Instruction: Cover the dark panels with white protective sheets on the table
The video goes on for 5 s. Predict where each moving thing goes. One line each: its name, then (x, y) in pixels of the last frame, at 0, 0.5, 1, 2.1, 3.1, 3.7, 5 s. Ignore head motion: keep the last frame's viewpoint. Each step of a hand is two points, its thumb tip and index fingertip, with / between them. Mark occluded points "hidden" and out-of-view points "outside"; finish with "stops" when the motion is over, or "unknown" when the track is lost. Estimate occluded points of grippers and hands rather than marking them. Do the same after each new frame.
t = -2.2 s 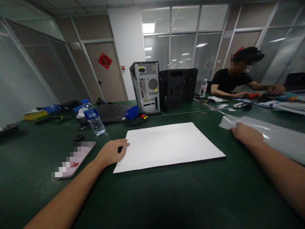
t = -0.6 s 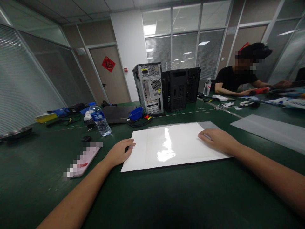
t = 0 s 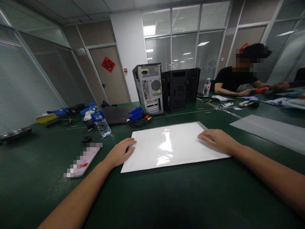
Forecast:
frosted translucent sheet: (274, 132) (274, 132) hidden (195, 133) (175, 145) (171, 146) (171, 145)
left hand: (134, 148)/(137, 143) (134, 148)/(138, 143) (133, 148)/(137, 144) (134, 148)/(138, 144) (135, 148)/(138, 142) (134, 148)/(138, 143) (126, 135)/(129, 136)

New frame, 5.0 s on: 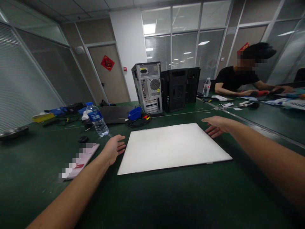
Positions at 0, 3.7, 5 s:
left hand: (123, 136)/(126, 137) outside/(147, 204) (134, 216)/(141, 189)
right hand: (201, 120)/(206, 125) (284, 146)/(277, 137) unknown

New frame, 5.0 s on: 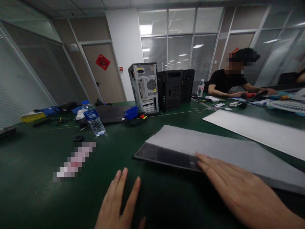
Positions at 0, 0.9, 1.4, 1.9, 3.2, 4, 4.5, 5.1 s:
black-framed glossy display panel: hidden (174, 155) (173, 155) (167, 149) (163, 147) stops
frosted translucent sheet: (260, 131) (260, 131) (260, 131) (260, 131) (260, 131) (246, 128) (182, 146) (160, 145)
left hand: (132, 207)/(139, 180) (133, 207)/(138, 177) (134, 206)/(137, 178) (133, 206)/(132, 178) (137, 206)/(132, 179) (138, 206)/(132, 180) (137, 206)/(132, 180) (133, 206)/(129, 180)

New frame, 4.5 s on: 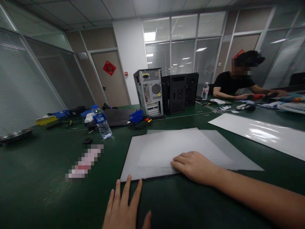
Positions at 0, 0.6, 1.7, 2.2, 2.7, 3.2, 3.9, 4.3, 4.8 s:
clear glossy film sheet: (262, 132) (262, 132) (262, 132) (262, 132) (263, 135) (222, 148) (177, 152) (171, 151) (169, 151)
frosted translucent sheet: (191, 149) (169, 148) (172, 150) (170, 152) (170, 152) (170, 152) hidden hidden hidden
right hand: (179, 166)/(173, 163) (167, 169)/(162, 165) (164, 176)/(166, 172) (211, 129)/(211, 125) (229, 132)/(230, 132) (192, 146)/(190, 145) (161, 174)/(161, 173) (155, 179)/(155, 177) (156, 178)/(154, 175)

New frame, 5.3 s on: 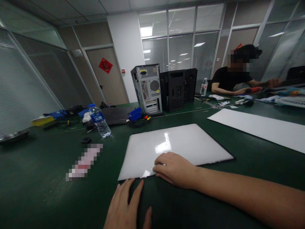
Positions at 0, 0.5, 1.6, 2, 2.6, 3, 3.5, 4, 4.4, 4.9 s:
opaque white sheet: (260, 127) (260, 127) (259, 126) (197, 137) (174, 147) (173, 148) (172, 148) (171, 148) stops
left hand: (143, 205)/(141, 183) (144, 206)/(139, 181) (144, 198)/(138, 175) (142, 199)/(133, 173) (140, 198)/(126, 174) (139, 197)/(127, 183) (138, 195)/(129, 176) (140, 195)/(134, 175) stops
right hand: (158, 176)/(155, 171) (175, 158)/(169, 147) (233, 124)/(231, 120) (192, 151)/(183, 147) (169, 175)/(161, 169) (168, 174)/(160, 168) (169, 174)/(159, 168) (168, 174)/(159, 168) (169, 173)/(161, 168) (167, 173)/(161, 158)

